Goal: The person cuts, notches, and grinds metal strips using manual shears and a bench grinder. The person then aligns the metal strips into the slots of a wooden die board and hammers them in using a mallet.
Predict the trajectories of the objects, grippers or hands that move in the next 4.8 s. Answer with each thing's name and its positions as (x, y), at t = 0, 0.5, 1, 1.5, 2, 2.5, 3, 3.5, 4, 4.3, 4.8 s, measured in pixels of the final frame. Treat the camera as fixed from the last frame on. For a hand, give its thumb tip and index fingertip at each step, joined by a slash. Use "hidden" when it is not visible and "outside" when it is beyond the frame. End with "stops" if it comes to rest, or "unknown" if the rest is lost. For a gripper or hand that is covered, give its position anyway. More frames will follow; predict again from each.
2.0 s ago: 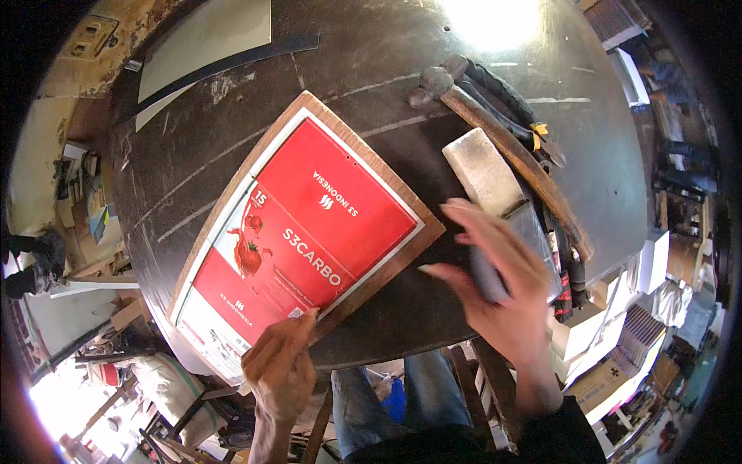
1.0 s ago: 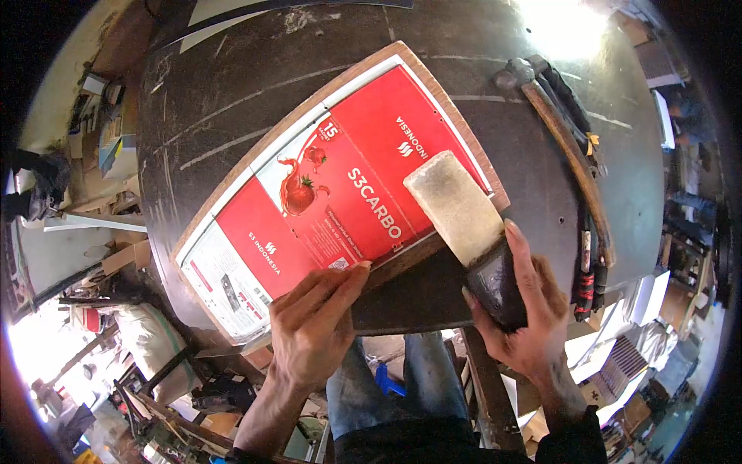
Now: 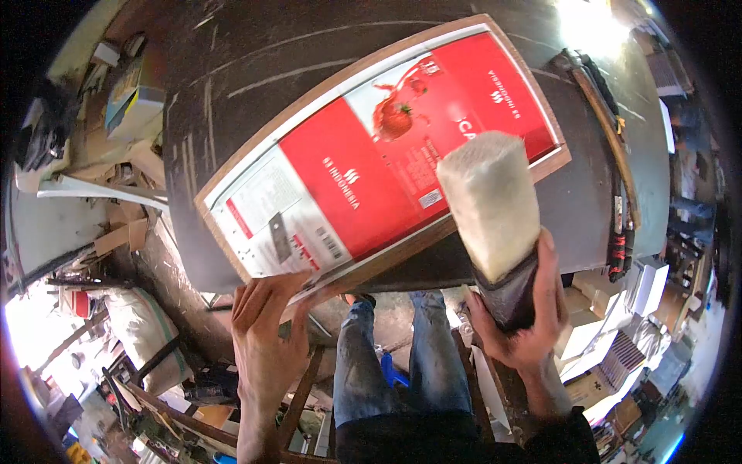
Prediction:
white mallet block with black taped grip: (496, 230) (454, 251) (406, 284) (358, 327) (393, 334) (517, 323) (575, 280) (571, 281) (594, 212) (592, 162) (588, 167)
long notched steel strip: (377, 253) (388, 248) (401, 245) (435, 236) (440, 241) (447, 257) (332, 292) (340, 309) (408, 256) (464, 201) (464, 201)
wooden die board with red printed sheet: (388, 162) (388, 162) (388, 162) (388, 162) (388, 162) (393, 176) (356, 196) (343, 199) (360, 172) (390, 146) (390, 146)
small dark cutter blade: (279, 238) (279, 238) (279, 238) (279, 238) (279, 238) (279, 238) (279, 238) (279, 238) (279, 238) (279, 238) (307, 244)
left hand: (305, 304)/(302, 273) (293, 307)/(301, 287) (243, 319)/(243, 306) (245, 328)/(246, 308) (243, 330)/(245, 309) (281, 324)/(261, 296) (241, 303)/(230, 282) (389, 271)/(397, 245) (405, 223)/(427, 189) (445, 248)/(379, 167) (297, 345)/(271, 315)
right hand: (480, 292)/(539, 228) (425, 312)/(474, 255) (367, 346)/(386, 306) (338, 369)/(336, 337) (351, 373)/(364, 342) (454, 357)/(508, 327) (540, 310)/(592, 283) (551, 304)/(590, 266) (587, 252)/(616, 208) (566, 166)/(572, 124) (314, 234)/(290, 227)

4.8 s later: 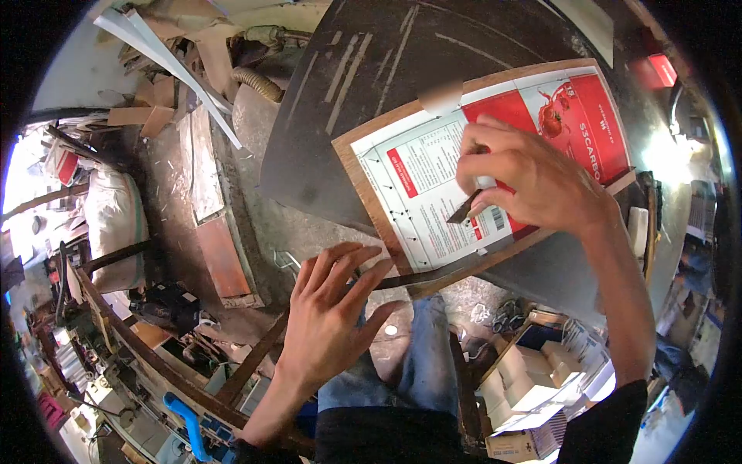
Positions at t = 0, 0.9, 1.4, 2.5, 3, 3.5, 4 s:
long notched steel strip: (499, 245) (511, 232) (513, 229) (513, 236) (506, 234) (434, 250) (450, 221)
small dark cutter blade: (464, 209) (429, 296) (425, 290) (425, 290) (440, 298) (449, 181) (449, 181)
left hand: (396, 306)/(388, 262) (387, 283)/(399, 271) (388, 282)/(399, 270) (386, 284)/(400, 271) (386, 285)/(400, 272) (400, 301)/(414, 280) unknown
right hand: (483, 204)/(475, 186) (431, 308)/(441, 313) (424, 303)/(435, 308) (425, 304)/(434, 305) (429, 320)/(437, 323) (484, 281)/(480, 252) (520, 296)/(517, 281)

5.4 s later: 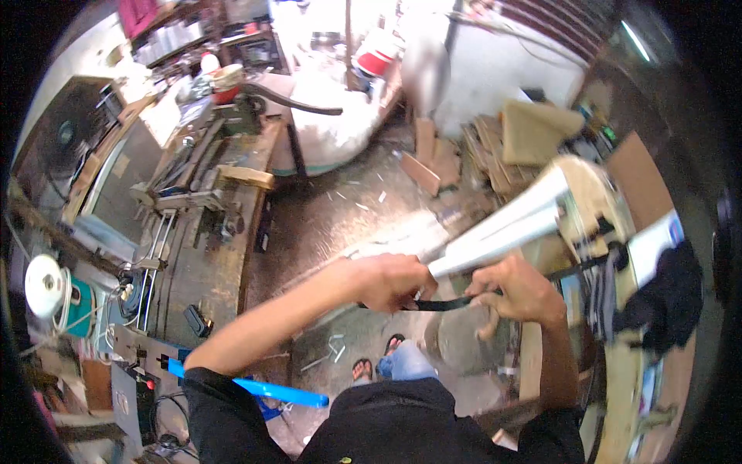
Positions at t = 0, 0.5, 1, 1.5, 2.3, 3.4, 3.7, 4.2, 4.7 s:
long notched steel strip: (454, 304) (417, 115) (297, 39) (223, 81) (229, 88) (235, 102) (231, 106) (225, 101) (227, 113)
long rusty lever of the manual shears: (290, 103) (290, 103) (290, 103) (275, 125) (256, 78) stops
left hand: (400, 306)/(416, 299) (362, 163)/(370, 154) (280, 74)/(277, 74) (195, 107)/(195, 105) (223, 97)/(225, 99) (228, 116)/(227, 117) (227, 116)/(225, 117) (208, 106)/(219, 110) (216, 127)/(213, 134)
right hand: (479, 303)/(477, 290) (467, 122)/(441, 117) (352, 90)/(343, 86) (306, 110)/(316, 119) (270, 54)/(288, 49) (263, 47)/(277, 38) stops

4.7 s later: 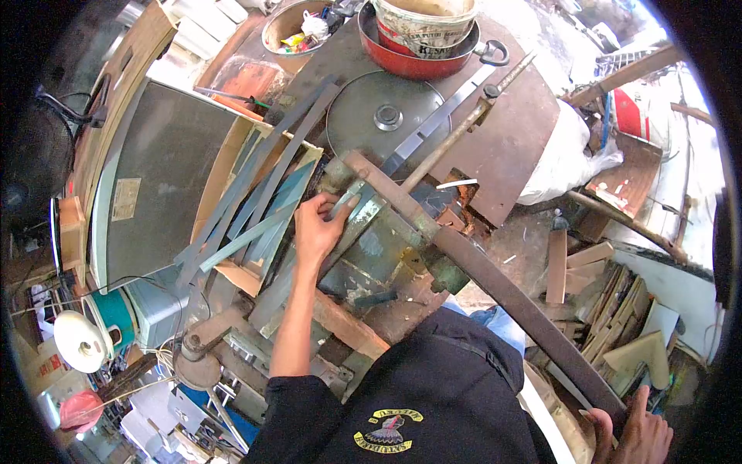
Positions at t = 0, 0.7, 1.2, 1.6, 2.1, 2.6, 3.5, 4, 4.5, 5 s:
long notched steel strip: (394, 160) (390, 167) (388, 167) (414, 146) (471, 119) (476, 124) (597, 453) outside outside outside
long rusty lever of the manual shears: (527, 319) (514, 299) (525, 314) (505, 289) (481, 301) (482, 290) (482, 290) hidden hidden hidden
left hand: (352, 204)/(339, 205) (350, 207)/(339, 210) (349, 208)/(336, 210) (353, 208)/(339, 208) (408, 130)/(391, 128) (472, 114)/(460, 110) (606, 442)/(604, 426) outside outside outside
right hand: (598, 412)/(633, 386) (597, 402)/(627, 372) (584, 413)/(606, 390) (524, 335)/(531, 326) (521, 334)/(530, 335) (431, 187)/(437, 197) outside outside outside outside

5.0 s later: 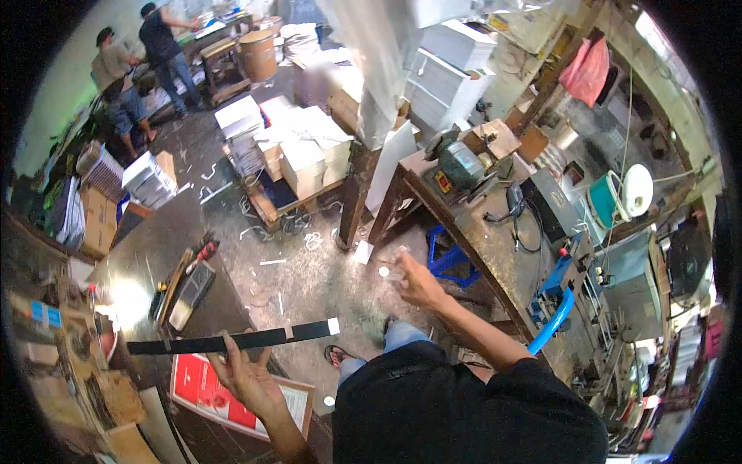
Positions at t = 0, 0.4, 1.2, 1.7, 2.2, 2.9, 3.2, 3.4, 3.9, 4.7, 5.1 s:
long notched steel strip: (238, 341) (350, 212) (517, 180) (553, 165) (548, 179) (518, 189) (504, 194) (501, 193) stops
left hand: (226, 344)/(213, 333) (304, 237)/(275, 237) (474, 195)/(478, 206) (537, 173)/(544, 166) (519, 174)/(519, 173) (480, 178)/(471, 186) (468, 161)/(448, 188) (470, 161)/(450, 183) stops
right hand: (392, 284)/(393, 262) (441, 216)/(440, 200) (518, 200)/(514, 193) (543, 184)/(551, 173) (533, 179)/(533, 179) (507, 206)/(510, 199) (493, 212)/(496, 205) (488, 210)/(492, 206) stops

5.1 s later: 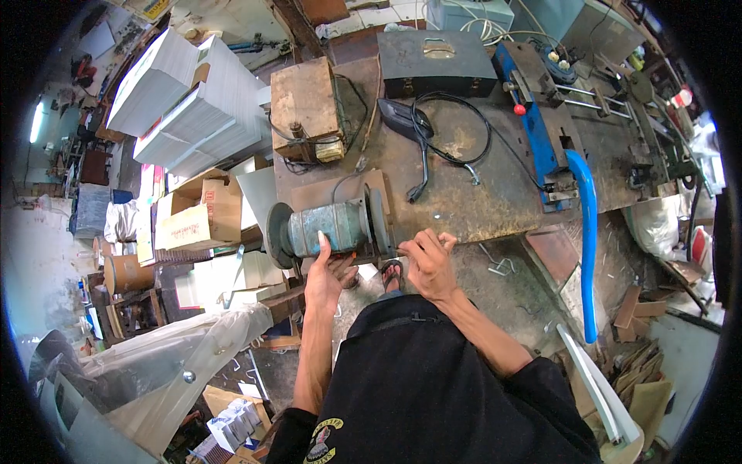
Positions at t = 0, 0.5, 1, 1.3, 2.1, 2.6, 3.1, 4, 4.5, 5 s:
long notched steel strip: (397, 248) (474, 254) (439, 289) (473, 308) (425, 316) (445, 407) (456, 460) outside outside outside
left hand: (323, 236)/(338, 243) (323, 239)/(339, 244) (324, 239)/(342, 245) (324, 240)/(343, 244) (343, 254)/(360, 266) (435, 406)/(446, 386) (478, 436)/(486, 429) outside outside outside
right hand: (412, 254)/(404, 249) (405, 252)/(403, 243) (410, 273)/(409, 260) (407, 266)/(403, 255) (386, 276)/(387, 260) (448, 395)/(459, 379) outside outside outside outside

